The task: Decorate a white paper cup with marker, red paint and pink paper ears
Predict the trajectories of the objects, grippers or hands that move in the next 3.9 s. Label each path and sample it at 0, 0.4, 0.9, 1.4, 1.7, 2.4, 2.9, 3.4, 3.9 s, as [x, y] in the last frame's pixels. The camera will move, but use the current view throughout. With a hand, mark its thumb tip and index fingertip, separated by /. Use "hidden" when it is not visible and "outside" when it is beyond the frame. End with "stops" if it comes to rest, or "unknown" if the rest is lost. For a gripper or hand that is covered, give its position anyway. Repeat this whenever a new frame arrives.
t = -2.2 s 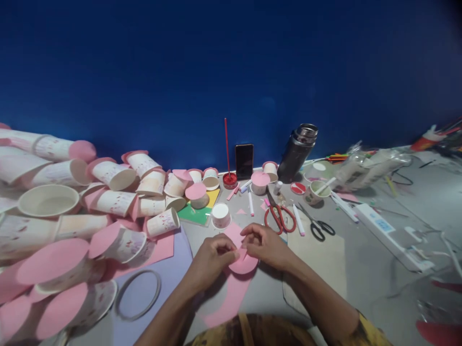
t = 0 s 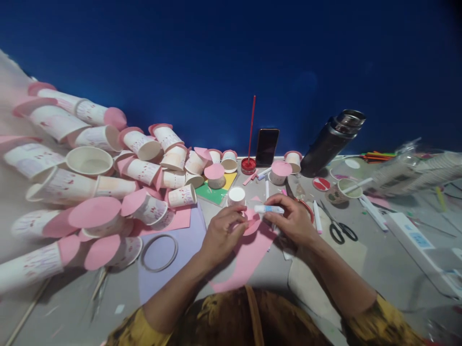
pink paper circle: [250, 223] [253, 231] [252, 233] [252, 234] [253, 234] [253, 232] [252, 230] [255, 240] [255, 238]
white and blue glue stick: [269, 210] [264, 215] [256, 220] [262, 221] [255, 220] [255, 220] [277, 200] [266, 218] [267, 217]
right hand: [264, 213]/[266, 206] [259, 218]/[260, 214] [255, 222]/[256, 221] [255, 224]/[258, 218] [257, 219]/[259, 227] [257, 224]/[258, 229] [278, 194]/[274, 200] [254, 229]/[268, 230] [255, 224]/[266, 229]

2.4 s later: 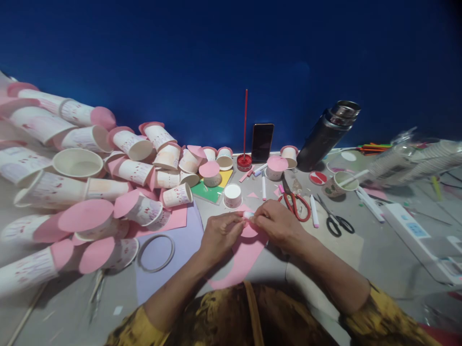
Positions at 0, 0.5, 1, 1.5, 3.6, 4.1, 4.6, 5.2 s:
pink paper circle: [249, 229] [248, 227] [251, 237] [252, 234] [243, 222] [242, 223] [243, 226] [250, 220]
white and blue glue stick: [251, 216] [273, 196] [262, 215] [263, 213] [256, 214] [247, 216] [252, 217] [259, 203]
left hand: [244, 223]/[248, 224] [242, 219]/[237, 224] [248, 225]/[241, 230] [249, 225]/[245, 227] [248, 227]/[251, 206] [250, 229]/[251, 209] [255, 231]/[255, 210] [252, 230]/[248, 205]
right hand: [254, 220]/[255, 225] [273, 190]/[269, 196] [250, 226]/[265, 226] [251, 221]/[262, 225] [250, 216]/[252, 211] [248, 220]/[246, 217] [248, 222]/[247, 215] [260, 203]/[255, 198]

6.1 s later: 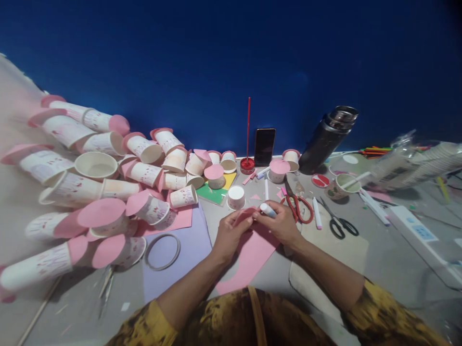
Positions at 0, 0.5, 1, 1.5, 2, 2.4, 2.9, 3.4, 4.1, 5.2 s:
pink paper circle: [247, 215] [243, 230] [249, 236] [249, 233] [253, 237] [250, 233] [252, 229] [248, 216] [264, 230] [255, 237]
white and blue glue stick: [268, 210] [263, 215] [263, 217] [264, 212] [263, 218] [268, 213] [266, 213] [266, 237] [276, 207] [309, 175]
left hand: [255, 218]/[253, 212] [245, 219]/[246, 221] [248, 221]/[245, 225] [247, 219]/[240, 224] [249, 224]/[250, 227] [247, 221]/[248, 226] [245, 218]/[248, 220] [249, 216]/[246, 216] [255, 222]/[252, 221] [248, 222]/[245, 226]
right hand: [254, 214]/[259, 216] [251, 223]/[256, 224] [254, 225]/[261, 227] [253, 220]/[257, 222] [256, 225]/[263, 228] [255, 222]/[257, 221] [260, 219]/[259, 220] [255, 222]/[255, 218] [263, 208]/[263, 210] [302, 177]/[304, 180]

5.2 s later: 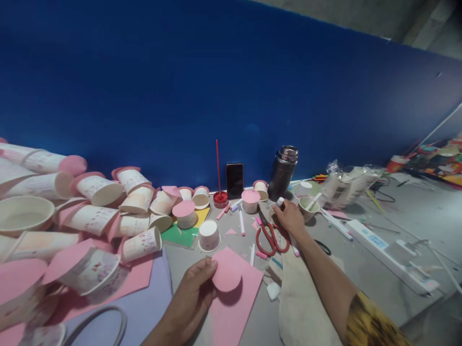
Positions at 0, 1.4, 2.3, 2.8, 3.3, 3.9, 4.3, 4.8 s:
pink paper circle: [226, 273] [225, 272] [225, 284] stops
white and blue glue stick: [280, 203] [272, 209] [259, 226] [249, 229] [243, 247] [251, 241] [252, 238] [248, 244]
small white paper cup: [209, 235] [209, 235] [209, 235] [211, 235] [222, 246] [232, 255] [224, 250] [229, 253]
left hand: [221, 261]/[220, 269] [224, 264]/[221, 278] [216, 251]/[209, 254] [219, 244]/[209, 225] [218, 258]/[224, 234] [221, 267]/[234, 243] [220, 263]/[226, 236] [219, 267]/[229, 239]
right hand: [275, 206]/[277, 209] [263, 215]/[263, 214] [248, 239]/[247, 236] [246, 234]/[241, 226] [236, 251]/[234, 247] [243, 244]/[244, 243] [244, 242]/[246, 241] [241, 247]/[239, 245]

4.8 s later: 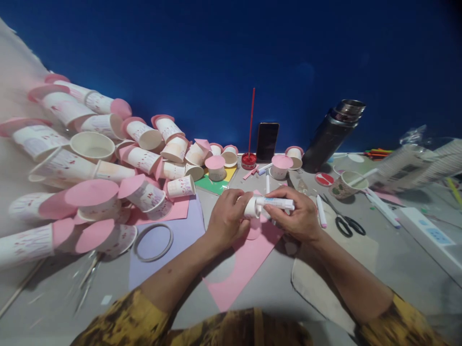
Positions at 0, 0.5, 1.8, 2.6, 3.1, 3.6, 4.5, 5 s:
white and blue glue stick: [275, 203] [272, 213] [276, 194] [267, 184] [248, 204] stops
small white paper cup: [253, 207] [248, 205] [248, 208] [233, 199] hidden hidden hidden hidden
left hand: [242, 216]/[254, 195] [244, 216]/[254, 196] [252, 218]/[254, 198] [242, 204]/[234, 182] [252, 205]/[249, 205] [253, 207]/[252, 209] [242, 194]/[248, 192] [243, 195]/[247, 192]
right hand: [266, 204]/[266, 202] [264, 213]/[263, 213] [270, 196]/[272, 193] [272, 190]/[265, 189] [251, 220]/[256, 217] [256, 210]/[251, 229] [248, 218]/[259, 222] [251, 217]/[260, 220]

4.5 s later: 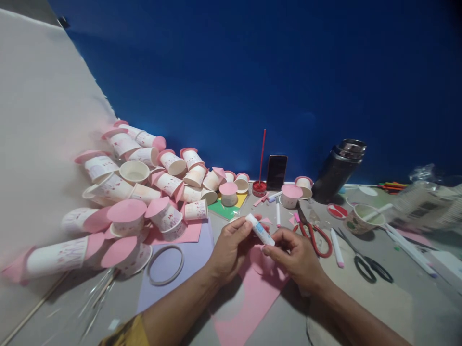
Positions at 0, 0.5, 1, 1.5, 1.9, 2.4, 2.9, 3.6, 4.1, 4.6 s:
white and blue glue stick: [261, 231] [262, 232] [261, 235] [261, 235] [258, 239] [258, 234] [260, 233] [274, 225] [274, 231] [268, 247]
small white paper cup: hidden hidden [237, 224] [237, 224] [237, 224] [237, 224] [237, 224] [237, 224] [246, 234] [245, 242]
left hand: [255, 221]/[260, 219] [256, 222]/[259, 219] [254, 225]/[259, 222] [257, 223]/[261, 221] [256, 228]/[258, 226] [257, 225]/[258, 223] [258, 224]/[259, 225] [230, 243]/[218, 214] [248, 242]/[249, 222] [246, 254]/[257, 232]
right hand: [260, 247]/[270, 251] [262, 245]/[271, 250] [261, 248]/[269, 253] [262, 248]/[271, 255] [259, 253]/[270, 262] [260, 252]/[266, 260] [258, 252]/[262, 248] [275, 228]/[273, 223] [273, 233]/[271, 227] [262, 251]/[260, 246]

